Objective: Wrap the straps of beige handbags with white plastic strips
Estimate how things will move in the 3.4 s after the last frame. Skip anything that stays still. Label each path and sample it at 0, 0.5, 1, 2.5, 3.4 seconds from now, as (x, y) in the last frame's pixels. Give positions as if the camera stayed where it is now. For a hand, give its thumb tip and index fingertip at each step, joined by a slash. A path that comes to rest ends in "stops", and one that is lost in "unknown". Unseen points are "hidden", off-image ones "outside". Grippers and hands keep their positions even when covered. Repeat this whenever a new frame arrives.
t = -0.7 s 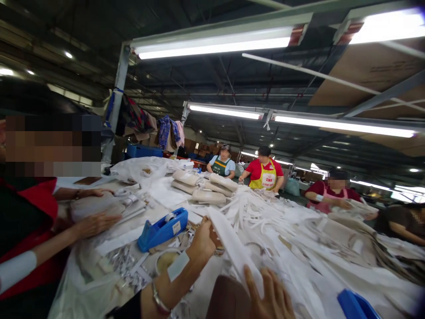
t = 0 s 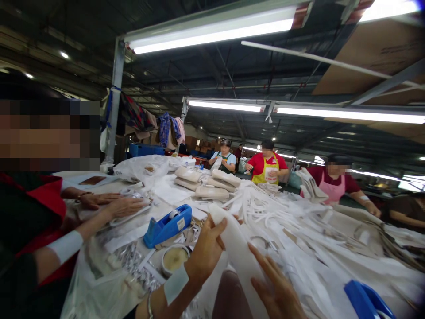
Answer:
white plastic strip: (239, 255) (236, 268) (230, 265) (190, 290) (178, 293)
left hand: (227, 217)/(224, 211) (219, 222)/(219, 217) (211, 220)/(211, 216) (176, 279)/(181, 275) (162, 270)/(164, 253)
right hand: (259, 275)/(251, 247) (256, 305)/(258, 267) outside/(267, 273) unknown

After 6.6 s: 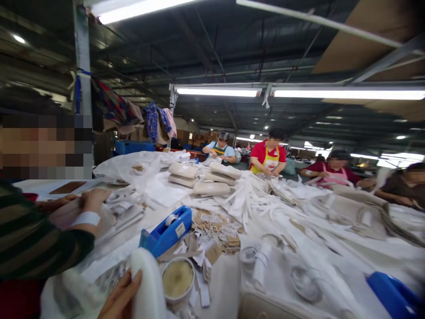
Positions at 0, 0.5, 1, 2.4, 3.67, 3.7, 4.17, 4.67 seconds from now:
beige handbag: (282, 300) (282, 300) (282, 300) outside outside outside outside outside

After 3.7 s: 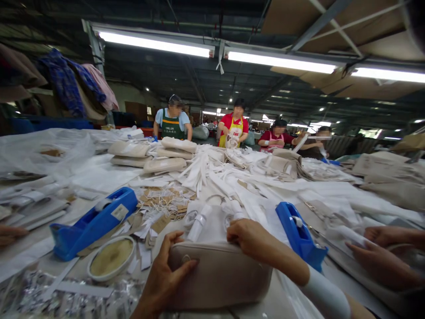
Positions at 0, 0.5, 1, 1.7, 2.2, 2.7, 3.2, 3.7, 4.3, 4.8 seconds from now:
beige handbag: (221, 275) (221, 280) (211, 271) (217, 267) (216, 268) (217, 273) (225, 276) (221, 272) (216, 271) (213, 267)
left hand: (193, 258)/(181, 236) (194, 266)/(185, 241) (177, 279)/(175, 246) (194, 262)/(189, 251) unknown
right hand: (243, 242)/(232, 247) (217, 261)/(211, 246) (215, 266)/(208, 252) (293, 254)/(279, 249) (277, 264)/(267, 247) (267, 266)/(261, 241) (261, 258)/(256, 246) (254, 247)/(254, 241) (244, 242)/(244, 241) (242, 237)/(238, 230)

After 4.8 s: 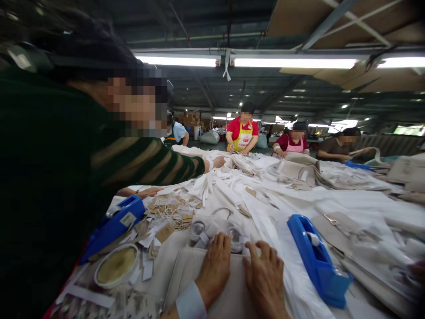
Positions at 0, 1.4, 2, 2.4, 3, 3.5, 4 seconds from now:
beige handbag: (216, 284) (213, 287) (213, 285) (214, 287) (214, 283) (224, 270) (227, 268)
left hand: (221, 255)/(229, 239) (209, 240)/(209, 227) (204, 230)/(205, 219) (204, 225)/(205, 217) (203, 223)/(199, 209) (229, 213)/(228, 221) (226, 216)/(230, 217)
right hand: (245, 254)/(242, 245) (223, 234)/(217, 221) (225, 236)/(220, 216) (226, 237)/(219, 215) (222, 238)/(211, 232) (220, 239)/(213, 239) (237, 218)/(231, 213)

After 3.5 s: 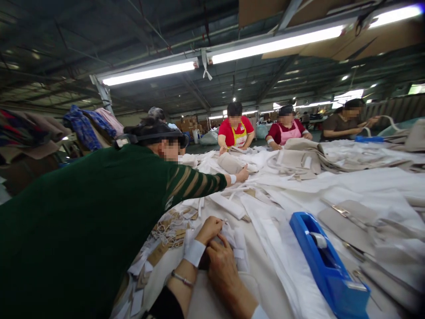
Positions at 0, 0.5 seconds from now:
right hand: (212, 256)/(204, 257) (228, 230)/(222, 224)

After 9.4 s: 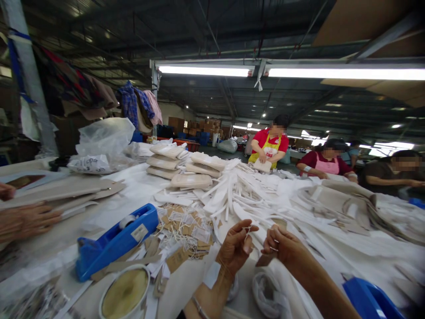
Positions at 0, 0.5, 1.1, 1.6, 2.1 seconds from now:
brown paper hang tag with string: (266, 257) (277, 256) (287, 256) hidden hidden
left hand: (246, 232)/(249, 223) (247, 237)/(249, 220) (245, 228)/(245, 221) (249, 256)/(259, 253) (251, 253)/(253, 245)
right hand: (272, 228)/(274, 244) (241, 230)/(240, 224) (272, 226)/(276, 231) (260, 236)/(263, 238) unknown

